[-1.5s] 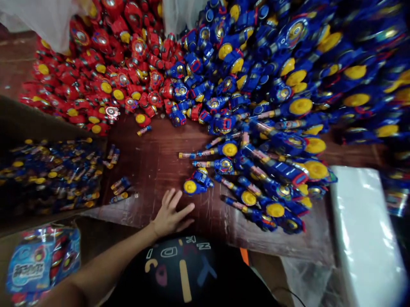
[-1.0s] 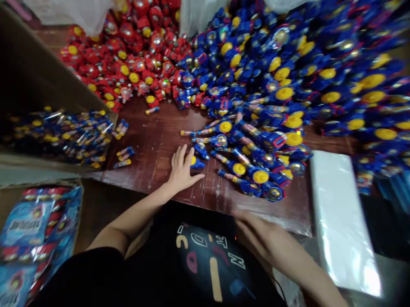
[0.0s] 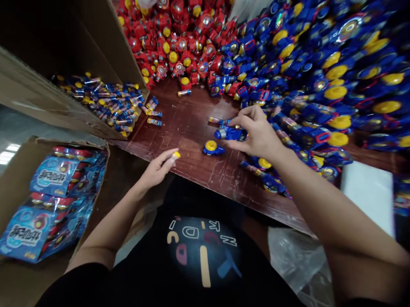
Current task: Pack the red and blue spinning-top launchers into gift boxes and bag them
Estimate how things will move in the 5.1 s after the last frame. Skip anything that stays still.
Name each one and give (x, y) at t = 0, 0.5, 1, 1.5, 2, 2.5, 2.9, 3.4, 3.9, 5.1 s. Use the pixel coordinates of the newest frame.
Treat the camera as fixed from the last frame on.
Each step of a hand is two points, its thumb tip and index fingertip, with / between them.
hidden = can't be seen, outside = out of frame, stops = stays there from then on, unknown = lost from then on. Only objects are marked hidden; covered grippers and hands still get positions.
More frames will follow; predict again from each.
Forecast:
blue spinning-top launcher: (231, 134) (227, 186) (336, 141) hidden hidden hidden hidden hidden hidden hidden
blue spinning-top launcher: (213, 148) (213, 148) (213, 148) (213, 148) (221, 133) (231, 139) (254, 134) (270, 136) (264, 145) (253, 162)
candy tube handle with yellow cap: (172, 157) (203, 180) (306, 122) hidden hidden hidden hidden hidden hidden hidden
candy tube handle with yellow cap: (154, 122) (154, 122) (154, 122) (155, 123) (194, 137) (202, 144) (223, 128) (247, 131) (235, 138) (227, 156)
left hand: (172, 160)/(176, 150) (207, 186)/(209, 181) (210, 154)/(209, 120) (150, 121)/(155, 115) (196, 139)/(194, 135) (208, 145)/(213, 142) (227, 133)/(232, 103) (248, 137)/(257, 127) (240, 143)/(246, 137) (237, 160)/(241, 156)
right hand: (222, 141)/(224, 126) (217, 188)/(219, 183) (319, 143)/(327, 132) (215, 155)/(209, 134) (214, 135)/(217, 117) (217, 139)/(225, 129) (251, 124)/(249, 129) (326, 121)/(270, 132) (273, 157)/(279, 129) (245, 165)/(252, 146)

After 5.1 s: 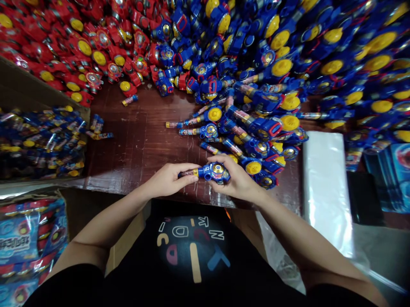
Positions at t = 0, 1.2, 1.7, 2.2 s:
blue spinning-top launcher: (215, 172) (210, 176) (215, 172) (236, 162)
candy tube handle with yellow cap: (188, 174) (181, 177) (190, 172) (205, 160)
left hand: (197, 178)/(203, 169) (190, 184)/(192, 178) (191, 176)/(193, 162) (209, 164)/(214, 148)
right hand: (208, 180)/(208, 160) (205, 187)/(201, 169) (201, 177)/(208, 165) (225, 163)/(227, 151)

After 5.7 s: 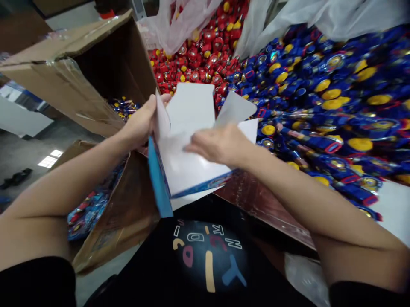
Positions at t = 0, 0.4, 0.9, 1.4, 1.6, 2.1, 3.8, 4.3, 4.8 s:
blue and white cardboard gift box: (195, 153) (204, 156) (200, 152) (198, 156) (194, 160) (196, 162) (191, 107) stops
light blue cardboard insert: hidden hidden hidden hidden hidden hidden (203, 107) (214, 150) (204, 123)
left hand: (157, 96)/(168, 103) (145, 112)/(158, 125) (186, 146)/(166, 111) (169, 153)/(153, 134) (165, 155)/(157, 137) (145, 158)/(145, 158) unknown
right hand: (188, 148)/(201, 146) (182, 166)/(193, 172) (198, 148)/(199, 148) (220, 131)/(207, 113) (207, 146)/(205, 117) (189, 163)/(191, 148) (262, 136)/(260, 125) unknown

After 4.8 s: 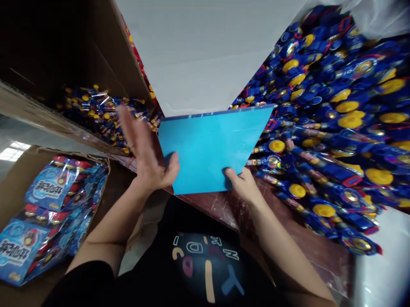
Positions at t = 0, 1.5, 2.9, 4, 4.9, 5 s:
light blue cardboard insert: (208, 151) (189, 157) (192, 150) stops
red spinning-top launcher: hidden hidden (239, 158) (187, 130) (163, 127) (169, 123)
candy tube handle with yellow cap: hidden hidden (204, 165) (171, 153) hidden hidden
left hand: (183, 157)/(166, 125) (196, 171)/(189, 151) (213, 168)/(216, 163) (175, 154)/(179, 148) (196, 180)/(203, 172) (158, 151)/(161, 142)
right hand: (225, 169)/(221, 171) (215, 133)/(206, 126) (224, 162)/(235, 155) (185, 137)/(182, 118) (165, 134)/(160, 116) (191, 99)/(194, 88)

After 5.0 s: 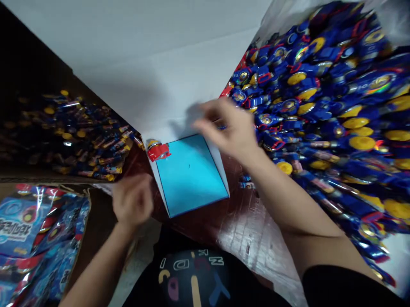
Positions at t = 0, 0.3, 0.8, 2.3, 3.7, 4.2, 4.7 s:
red spinning-top launcher: hidden hidden hidden (203, 173) (174, 163) stops
candy tube handle with yellow cap: hidden hidden (165, 152) (173, 173) hidden hidden hidden
red spinning-top launcher: hidden hidden hidden hidden (233, 87) (225, 190) (213, 190)
candy tube handle with yellow cap: hidden hidden hidden hidden (130, 141) (204, 217) (189, 219)
left hand: (150, 186)/(153, 177) (151, 149)/(150, 146) (158, 150)/(166, 143) (181, 205)/(157, 171) (133, 148)/(129, 142) (203, 221)/(211, 224) (192, 215)/(202, 225)
right hand: (190, 123)/(192, 104) (209, 107)/(215, 101) unknown

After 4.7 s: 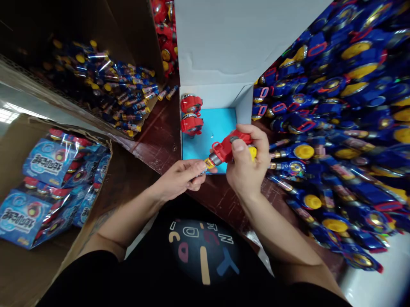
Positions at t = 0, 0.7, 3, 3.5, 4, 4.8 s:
red spinning-top launcher: (232, 147) (216, 169) (198, 144) stops
candy tube handle with yellow cap: (203, 168) (187, 176) hidden hidden hidden hidden
red spinning-top launcher: hidden hidden hidden (329, 100) (255, 192) (202, 173)
candy tube handle with yellow cap: hidden hidden (162, 104) (179, 136) (207, 192) hidden
left hand: (209, 161)/(213, 178) (191, 170)/(195, 186) (169, 109)/(164, 104) unknown
right hand: (228, 147)/(237, 117) (219, 182)/(210, 162) unknown

